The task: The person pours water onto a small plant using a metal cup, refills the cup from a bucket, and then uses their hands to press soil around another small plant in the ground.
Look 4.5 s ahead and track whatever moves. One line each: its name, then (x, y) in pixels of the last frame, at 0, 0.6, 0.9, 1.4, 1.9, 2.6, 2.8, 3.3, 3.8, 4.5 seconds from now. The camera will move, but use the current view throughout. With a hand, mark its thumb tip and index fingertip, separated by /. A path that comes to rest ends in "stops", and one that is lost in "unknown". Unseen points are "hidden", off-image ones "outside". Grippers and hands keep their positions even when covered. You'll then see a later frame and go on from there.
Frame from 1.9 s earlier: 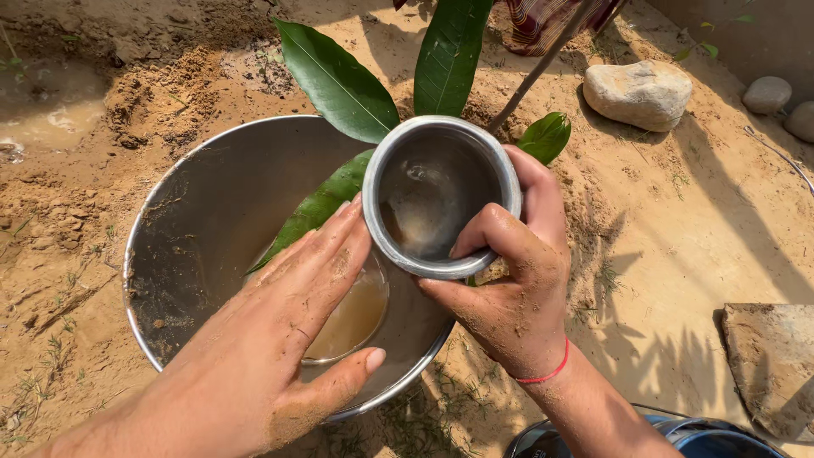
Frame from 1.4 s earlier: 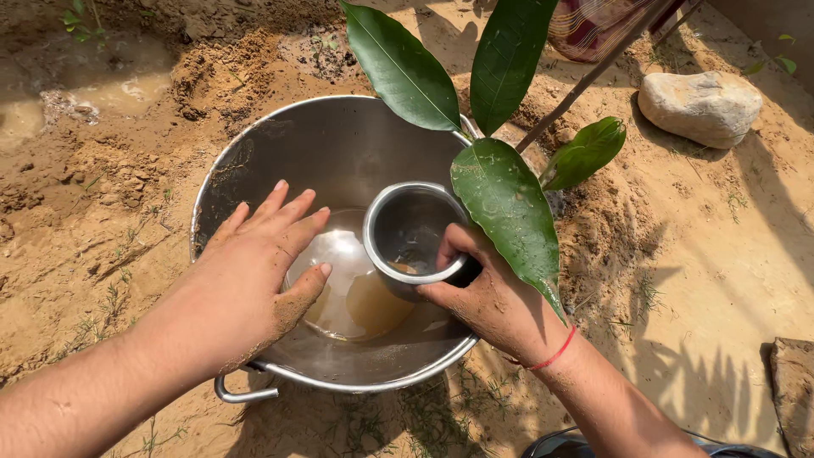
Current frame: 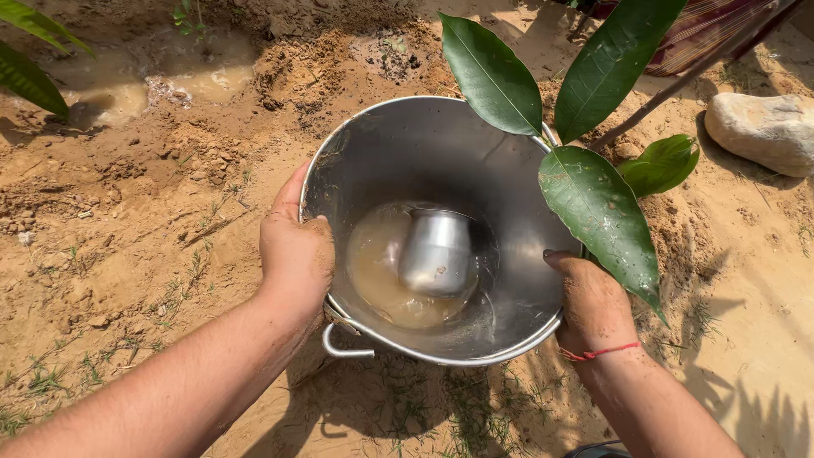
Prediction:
small steel cup: (436, 251) (421, 247) (373, 258) (122, 326) outside (17, 313) (43, 298) (37, 299) outside outside
steel bucket: (439, 232) (440, 230) (359, 242) outside outside outside outside outside outside outside
left hand: (325, 225)/(318, 162) (323, 236)/(310, 160) (244, 270)/(214, 190) outside outside outside outside outside outside outside
right hand: (552, 271)/(549, 249) (559, 259)/(558, 254) (503, 256)/(501, 205) (286, 257)/(264, 149) (120, 205)/(69, 131) (128, 195)/(97, 120) (147, 190)/(133, 121) (171, 223)/(175, 209) (152, 290)/(150, 219) outside

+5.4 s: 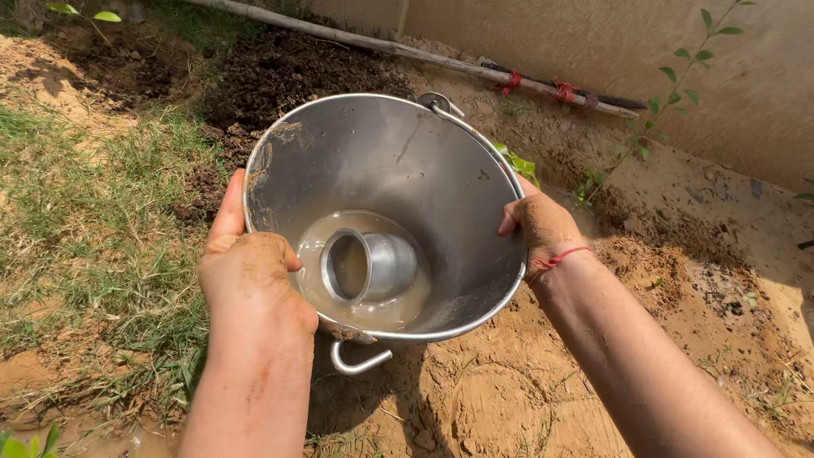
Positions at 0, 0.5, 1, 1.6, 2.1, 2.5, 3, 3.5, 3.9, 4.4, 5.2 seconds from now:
small steel cup: (368, 266) (378, 271) (379, 264) (380, 271) (373, 226) (360, 221) (348, 204) (348, 204) (348, 204) (348, 204) hidden
steel bucket: (385, 218) (386, 222) (381, 214) (396, 227) (388, 177) (371, 172) (377, 152) stops
left hand: (289, 245)/(245, 171) (291, 220)/(258, 151) (299, 209)/(292, 174) (309, 220)/(279, 168) (280, 168)/(252, 109) (273, 171)/(239, 115) (319, 143)/(302, 89) (323, 141)/(308, 93) (291, 118)/(277, 76) (168, 110)/(158, 100) (167, 144)/(157, 120)
right hand: (506, 228)/(489, 169) (497, 198)/(488, 162) (490, 191)/(480, 155) (489, 211)/(475, 187) (480, 177)/(469, 134) (451, 141)/(454, 105) (380, 168)/(337, 113) (386, 185)/(337, 132) (343, 169)/(296, 116) (214, 79)/(185, 61) (180, 120)/(191, 112)

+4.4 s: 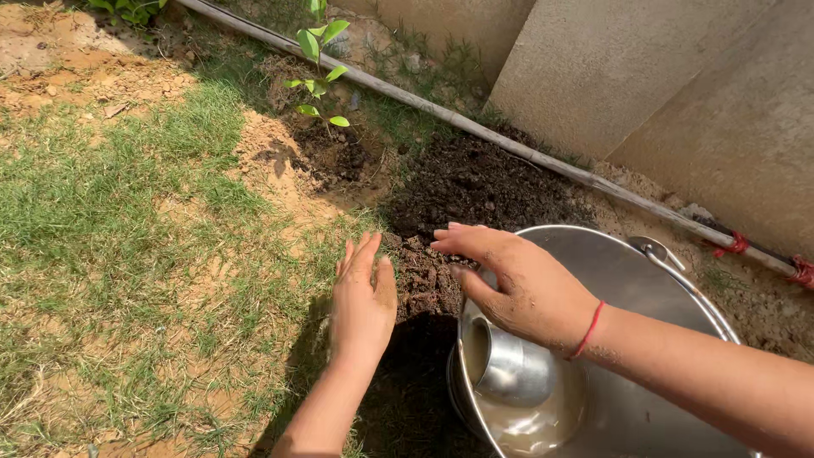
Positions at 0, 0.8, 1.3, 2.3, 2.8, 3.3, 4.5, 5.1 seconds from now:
left hand: (385, 258)/(375, 234) (347, 229)/(346, 202) (350, 223)/(344, 203) (335, 207)/(331, 192) (338, 210)/(327, 191) (331, 208)/(323, 191) (324, 191)/(315, 182) (325, 191)/(316, 182)
right hand: (466, 278)/(438, 244) (363, 202)/(372, 190) (373, 164)/(370, 144) (339, 198)/(334, 183) (322, 175)/(317, 157) (303, 163)/(305, 140) (359, 190)/(351, 178) (345, 164)/(339, 150)

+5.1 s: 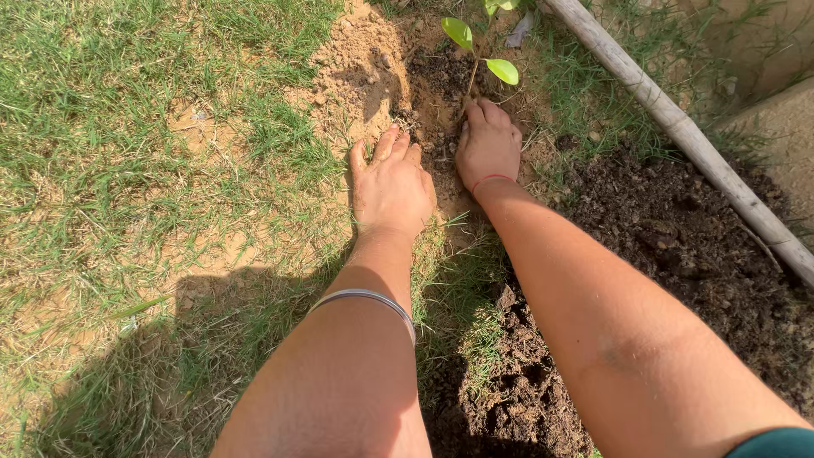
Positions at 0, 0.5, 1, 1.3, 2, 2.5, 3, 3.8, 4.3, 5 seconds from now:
left hand: (421, 169)/(412, 143) (416, 153)/(411, 113) (423, 140)/(397, 95) (425, 141)/(402, 96) (421, 150)/(402, 111) (422, 144)/(403, 111) (413, 159)/(408, 144) (437, 112)/(446, 78) (421, 155)/(423, 139) (428, 119)/(438, 92)
right hand: (466, 125)/(467, 97) (406, 144)/(409, 114) (422, 74)/(467, 61) (439, 92)/(452, 73) (501, 164)/(488, 139) (420, 211)/(430, 180) (419, 193)/(427, 178) (424, 190)/(427, 165) stops

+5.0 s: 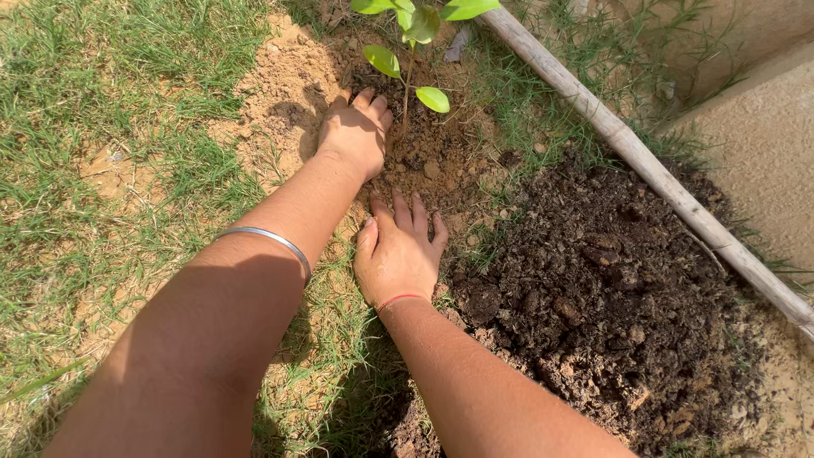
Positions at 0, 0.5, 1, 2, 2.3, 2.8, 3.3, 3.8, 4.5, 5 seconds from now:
left hand: (372, 145)/(380, 114) (366, 204)/(367, 183) (353, 222)/(355, 196) (358, 228)/(345, 178) (359, 235)/(346, 184) (360, 234)/(343, 185) (356, 234)/(340, 185) (344, 221)/(313, 168) (352, 229)/(312, 171) (351, 221)/(318, 169)
right hand: (371, 228)/(376, 197) (373, 227)/(378, 200) (373, 222)/(379, 192) (360, 124)/(372, 86) (342, 102)/(361, 77) (451, 175)/(438, 146) (384, 221)/(396, 193) (352, 128)/(340, 88) (420, 221)/(400, 183) (398, 224)/(405, 192)

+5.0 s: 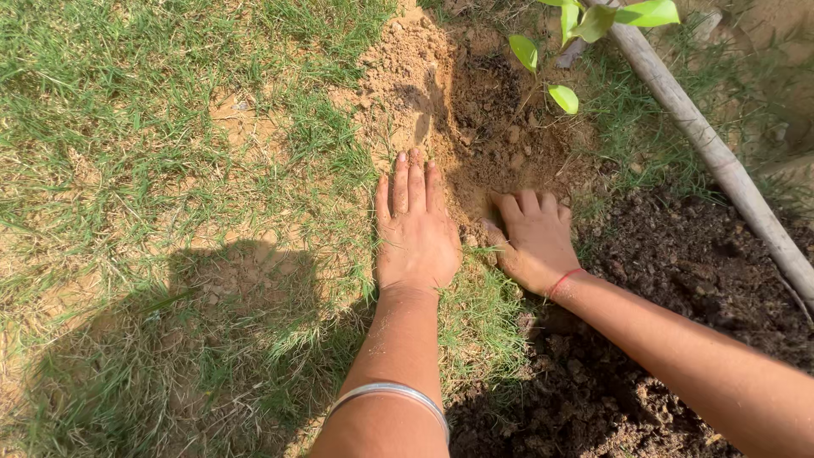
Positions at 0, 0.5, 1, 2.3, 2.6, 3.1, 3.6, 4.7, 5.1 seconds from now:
right hand: (486, 228)/(496, 199) (463, 200)/(452, 179) (436, 91)/(442, 97) (500, 214)/(485, 200) (541, 214)/(519, 178) (498, 114)/(499, 86) (465, 224)/(470, 200) (446, 159)/(450, 133) (437, 144)/(452, 144)

